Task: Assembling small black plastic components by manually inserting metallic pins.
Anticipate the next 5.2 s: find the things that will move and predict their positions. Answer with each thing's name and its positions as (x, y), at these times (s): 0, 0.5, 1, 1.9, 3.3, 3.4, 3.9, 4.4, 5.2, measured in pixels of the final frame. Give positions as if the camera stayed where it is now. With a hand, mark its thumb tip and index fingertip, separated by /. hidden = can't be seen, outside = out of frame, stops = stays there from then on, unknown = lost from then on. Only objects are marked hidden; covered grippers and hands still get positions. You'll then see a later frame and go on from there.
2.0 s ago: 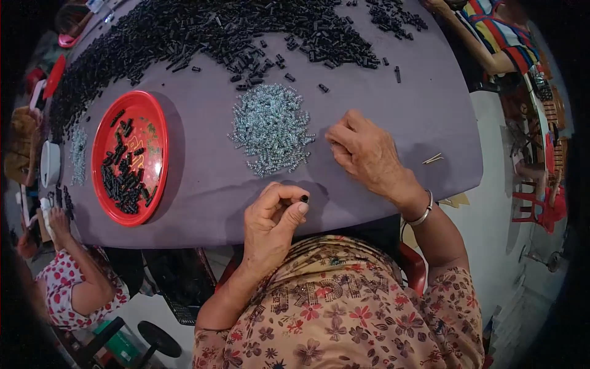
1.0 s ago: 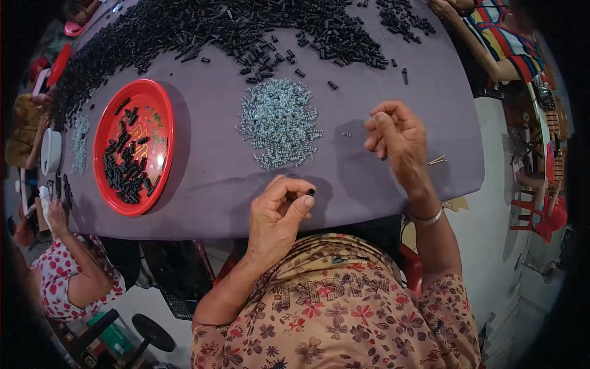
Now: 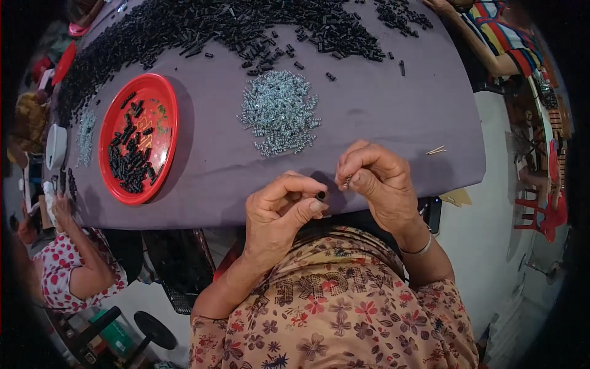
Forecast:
short black plastic sleeve: (321, 196) (322, 196) (323, 196) (312, 185) (312, 189) (313, 188) (314, 192) (311, 189) (318, 190)
small metal spring: (347, 183) (331, 193) (327, 195) (313, 186) (312, 189) (313, 188) (315, 192) (311, 189) hidden
black plastic plunger: (330, 77) (330, 77) (330, 77) (330, 73) (338, 171) (338, 171) (328, 177) (329, 177) (323, 183)
left hand: (319, 201)/(320, 187) (324, 203)/(322, 187) (323, 202)/(321, 186) (312, 188)/(316, 179) (308, 194)/(317, 182) (309, 194)/(317, 182) (311, 197)/(318, 184) (309, 194)/(314, 181) (314, 198)/(315, 185)
right hand: (350, 176)/(342, 167) (334, 197)/(337, 185) (336, 199)/(337, 186) (337, 79)/(337, 70) (344, 166)/(333, 160) (342, 168)/(331, 161) (334, 174)/(323, 166) (335, 180)/(326, 167) (329, 182)/(323, 173)

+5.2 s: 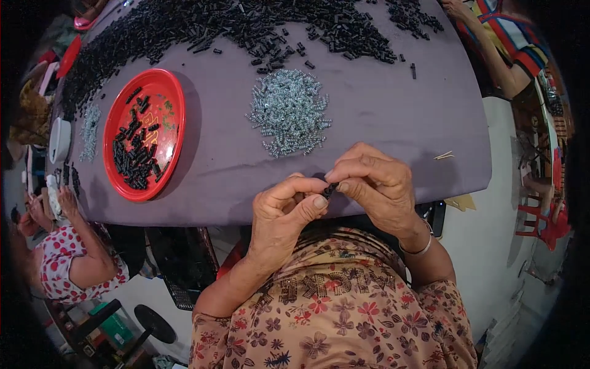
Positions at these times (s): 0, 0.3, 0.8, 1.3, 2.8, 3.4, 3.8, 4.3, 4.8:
short black plastic sleeve: (326, 193) (327, 193) (329, 193) (331, 204) (332, 201) (333, 198) (335, 201) stops
black plastic plunger: (333, 187) (331, 190) (332, 191) (333, 193) (335, 198) (335, 195) (337, 200) stops
left hand: (322, 201)/(323, 188) (324, 199)/(325, 187) (324, 199)/(327, 186) (317, 200)/(333, 191) (328, 207)/(335, 196) (328, 203)/(336, 196) (330, 207)/(336, 201) (333, 207)/(339, 198) (333, 206)/(338, 204)
right hand: (337, 185)/(332, 177) (337, 186)/(332, 180) (344, 188)/(334, 178) (345, 185)/(335, 181) (338, 201)/(335, 186) (333, 219)/(339, 184) (337, 211)/(340, 182) (334, 212)/(342, 183) (332, 210)/(342, 188)

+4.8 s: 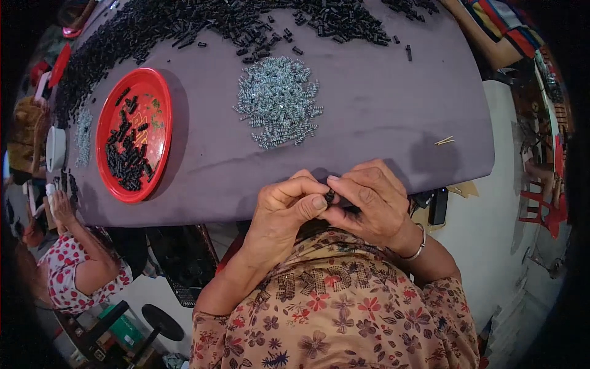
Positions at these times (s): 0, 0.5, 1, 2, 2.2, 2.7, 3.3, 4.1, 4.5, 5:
short black plastic sleeve: (329, 196) (327, 197) (324, 199) (324, 197) (325, 196) (332, 204) (334, 211) (326, 208) (326, 209) (330, 206)
black plastic plunger: (331, 194) (330, 195) (329, 196) (326, 196) (327, 193) (335, 200) (338, 204) (328, 202) (329, 202) (334, 198)
left hand: (326, 198)/(332, 196) (322, 197)/(327, 202) (323, 198)/(324, 204) (319, 200)/(324, 201) (319, 199)/(326, 198) (325, 201)/(333, 204) (312, 190)/(327, 203) (315, 199)/(325, 203) (317, 202)/(326, 206) (319, 203)/(331, 203)
right hand: (327, 202)/(335, 179) (326, 205)/(334, 182) (327, 204)/(331, 183) (322, 209)/(327, 179) (324, 205)/(331, 179) (332, 204)/(340, 191) (330, 212)/(342, 202) (328, 204)/(338, 199) (328, 209)/(334, 199) (340, 209)/(335, 185)

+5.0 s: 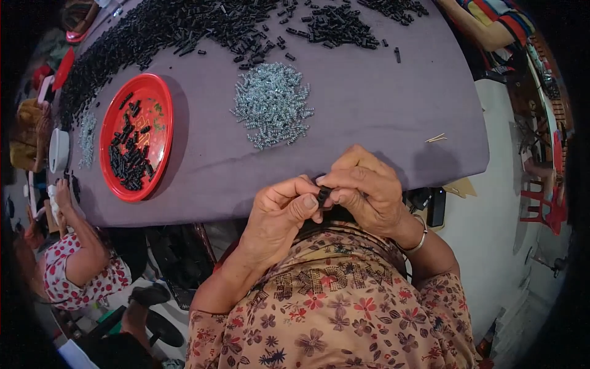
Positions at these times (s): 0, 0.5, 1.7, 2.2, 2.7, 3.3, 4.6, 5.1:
short black plastic sleeve: (321, 199) (321, 201) (326, 206) (331, 157) hidden hidden hidden hidden
black plastic plunger: (324, 192) (324, 193) (328, 200) (327, 151) hidden hidden hidden hidden
short black plastic sleeve: hidden hidden hidden hidden hidden hidden (313, 89) (282, 179)
left hand: (310, 197)/(322, 198) (310, 194)/(320, 201) (288, 173)/(316, 196) (309, 179)/(324, 187) (293, 174)/(308, 180) (308, 180)/(318, 190) (299, 177)/(311, 183) (288, 181)/(290, 173)
right hand: (330, 202)/(325, 179) (328, 192)/(324, 183) (320, 208)/(330, 195) (327, 161)/(323, 143) (232, 139)/(228, 122) (319, 59)/(319, 55) (321, 80)/(305, 90) (314, 169)/(315, 156)

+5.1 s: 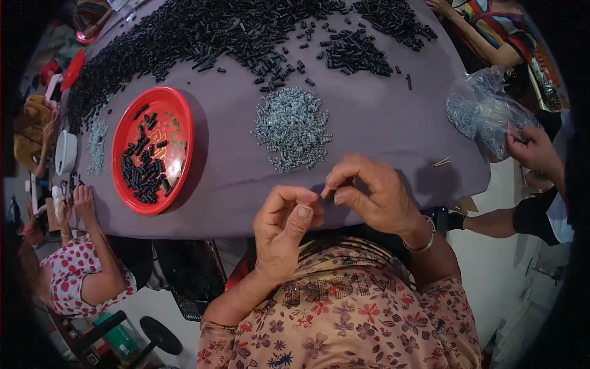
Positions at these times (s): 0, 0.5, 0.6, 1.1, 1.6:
short black plastic sleeve: (303, 204) (333, 212) (333, 210) (329, 211) (324, 222)
small metal spring: hidden hidden (322, 103) (326, 126) (330, 153)
left hand: (310, 206)/(311, 198) (329, 212)/(337, 205) (329, 210)/(337, 205) (326, 210)/(330, 204) (319, 215)/(322, 208)
right hand: (335, 196)/(335, 184) (342, 115)/(338, 107) (338, 109)/(333, 102) (344, 118)/(344, 112) (338, 149)/(331, 147)

